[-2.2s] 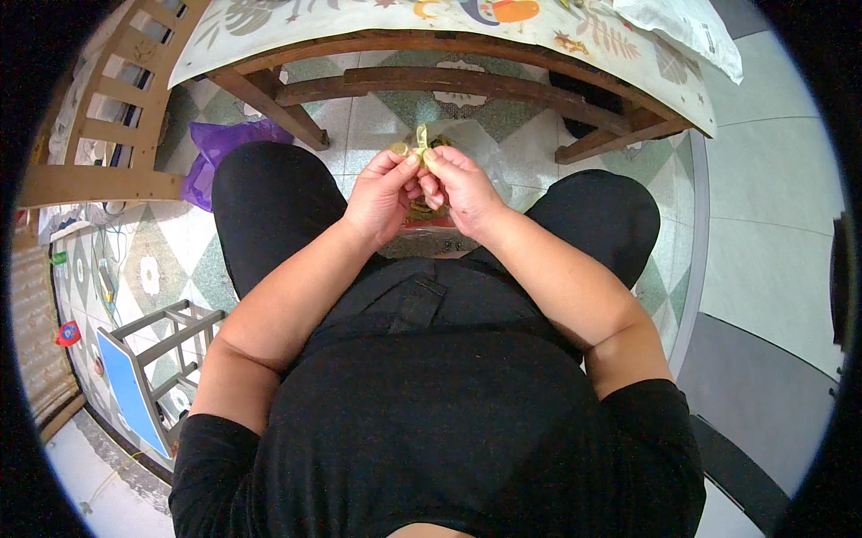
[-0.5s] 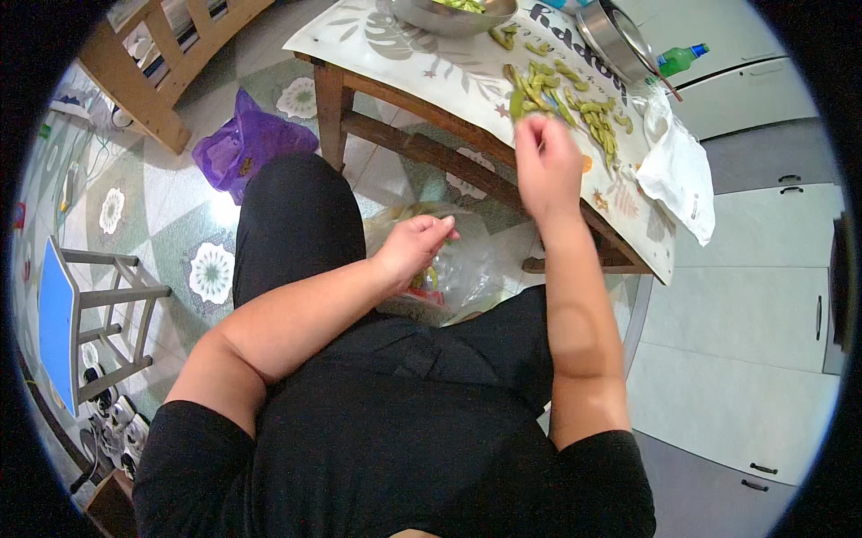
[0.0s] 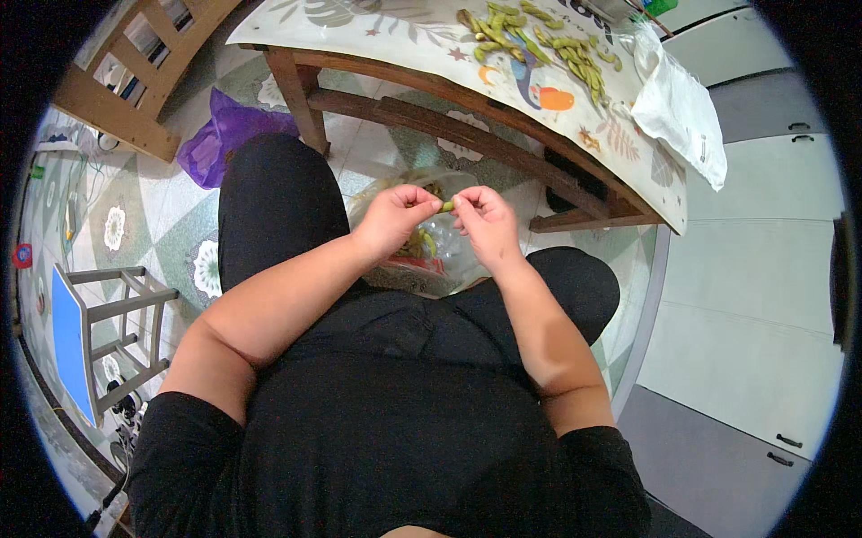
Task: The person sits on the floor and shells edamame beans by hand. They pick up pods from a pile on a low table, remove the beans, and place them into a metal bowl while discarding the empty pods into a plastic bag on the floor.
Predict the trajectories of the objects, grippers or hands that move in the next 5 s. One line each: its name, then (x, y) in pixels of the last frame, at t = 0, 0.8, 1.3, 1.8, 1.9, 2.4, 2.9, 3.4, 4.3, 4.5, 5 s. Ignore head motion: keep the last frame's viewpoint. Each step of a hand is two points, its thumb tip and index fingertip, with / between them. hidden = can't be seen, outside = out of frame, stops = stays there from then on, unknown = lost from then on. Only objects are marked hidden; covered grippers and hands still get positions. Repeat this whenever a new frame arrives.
left hand: (436, 203)/(437, 205) (433, 199)/(441, 199) (436, 202)/(439, 205) (432, 197)/(439, 202) (431, 196)/(442, 200) (434, 196)/(447, 198) (417, 182)/(422, 191) (432, 201)/(440, 211) (440, 189)/(449, 179) (440, 204)/(441, 206) (435, 207)/(428, 215)
right hand: (455, 202)/(455, 204) (445, 206)/(438, 213) (444, 210)/(435, 215) (443, 207)/(444, 217) (444, 206)/(446, 218) (441, 202)/(440, 211) (449, 201)/(452, 200) (494, 149)/(496, 147) (452, 192)/(450, 198) (451, 201)/(445, 209) (445, 207)/(435, 214)

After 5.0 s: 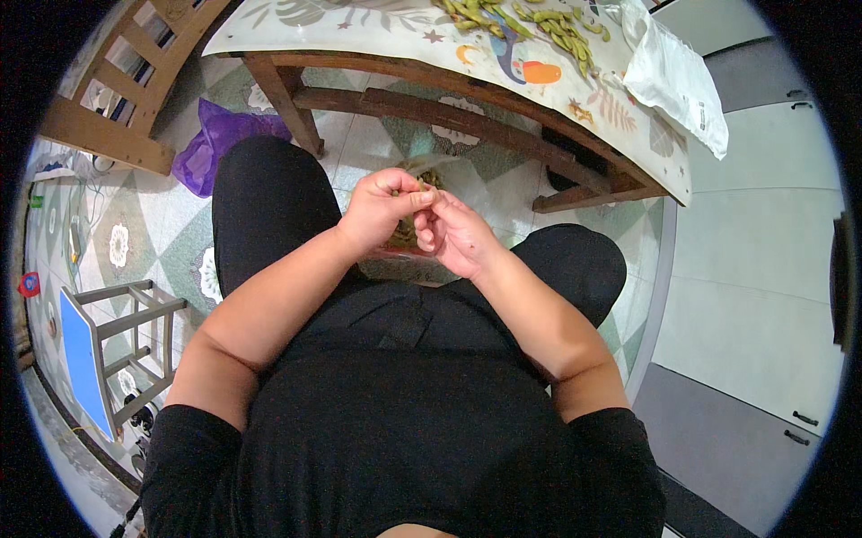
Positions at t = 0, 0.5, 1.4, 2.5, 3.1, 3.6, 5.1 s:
left hand: (425, 193)/(419, 202) (425, 184)/(426, 195) (422, 181)/(425, 189) (419, 187)/(430, 185) (406, 174)/(411, 190) (414, 181)/(421, 188) (428, 191)/(429, 192)
right hand: (435, 192)/(425, 200) (430, 194)/(429, 205) (432, 187)/(429, 204) (431, 187)/(436, 197) (450, 182)/(469, 194) (472, 34)/(467, 23) (438, 197)/(435, 206)

